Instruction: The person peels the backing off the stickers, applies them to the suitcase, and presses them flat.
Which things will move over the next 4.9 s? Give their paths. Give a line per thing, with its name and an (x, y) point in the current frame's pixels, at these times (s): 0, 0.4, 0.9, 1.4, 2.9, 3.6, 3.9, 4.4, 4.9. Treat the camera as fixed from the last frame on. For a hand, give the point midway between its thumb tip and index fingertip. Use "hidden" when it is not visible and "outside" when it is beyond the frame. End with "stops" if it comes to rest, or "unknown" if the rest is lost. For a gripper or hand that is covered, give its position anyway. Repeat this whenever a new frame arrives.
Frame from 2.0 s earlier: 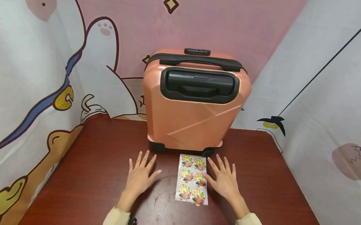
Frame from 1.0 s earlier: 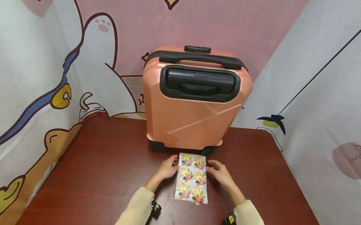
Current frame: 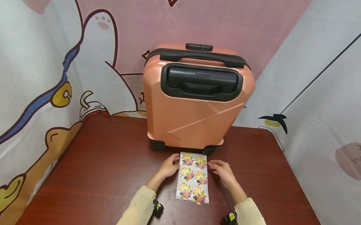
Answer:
left hand: (184, 160) (184, 161) (183, 162) (184, 162) (184, 162) (186, 155) (186, 152) stops
right hand: (214, 163) (213, 162) (216, 164) (214, 164) (214, 161) (212, 157) (213, 154) (215, 152) (206, 151)

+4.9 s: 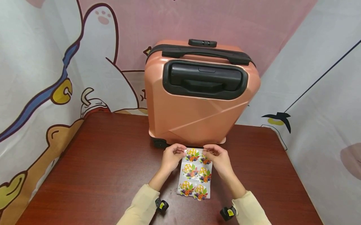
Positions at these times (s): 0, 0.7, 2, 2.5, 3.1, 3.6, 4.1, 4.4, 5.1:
colorful fruit sticker: (192, 155) (193, 155) (194, 157) (201, 157) (202, 157) (200, 155) (195, 152) (193, 151) (186, 142)
left hand: (190, 152) (191, 152) (191, 150) (189, 153) (187, 155) (189, 152) (192, 151) (190, 150) (182, 141)
right hand: (208, 150) (202, 153) (204, 156) (211, 155) (213, 156) (212, 154) (206, 150) (203, 149) (197, 142)

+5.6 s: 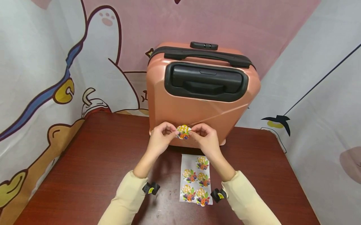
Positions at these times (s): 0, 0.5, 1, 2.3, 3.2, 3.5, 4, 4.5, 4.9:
colorful fruit sticker: (183, 132) (178, 120) (175, 114) (167, 104) stops
left hand: (180, 132) (176, 120) (174, 114) (164, 104) (165, 102) (165, 102) (162, 102) (158, 104) (164, 107)
right hand: (194, 132) (189, 121) (184, 115) (176, 105) (176, 104) (177, 104) (180, 105) (187, 108) (183, 112)

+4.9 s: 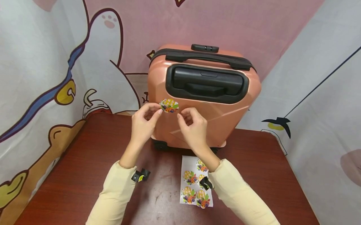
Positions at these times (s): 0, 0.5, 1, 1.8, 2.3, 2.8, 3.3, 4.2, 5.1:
right hand: (184, 114) (177, 116) (174, 104) (172, 104) (173, 117) (170, 105) (173, 112) (178, 111) (185, 108)

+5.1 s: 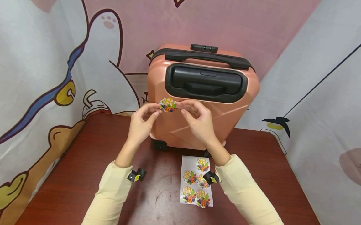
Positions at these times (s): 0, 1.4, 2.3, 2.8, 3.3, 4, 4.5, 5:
left hand: (163, 109) (166, 117) (179, 156) (182, 160) (186, 160) stops
right hand: (185, 107) (192, 122) (211, 154) (217, 165) (215, 165) (214, 166) (213, 166) (212, 164)

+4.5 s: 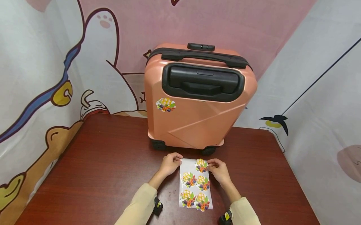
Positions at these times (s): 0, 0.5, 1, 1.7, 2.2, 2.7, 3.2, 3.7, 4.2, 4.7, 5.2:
colorful fruit sticker: (201, 166) (202, 165) (202, 166) (202, 167) (204, 166) (202, 163) (193, 161) (190, 160) (190, 147) (190, 126) (190, 117)
left hand: (186, 161) (187, 159) (187, 159) (187, 159) (187, 161) (186, 159) (191, 159) (189, 158) (188, 146) (187, 124) (188, 115)
right hand: (212, 165) (210, 163) (210, 164) (212, 165) (214, 166) (211, 162) (201, 161) (201, 160) (201, 150) (199, 129) (199, 118)

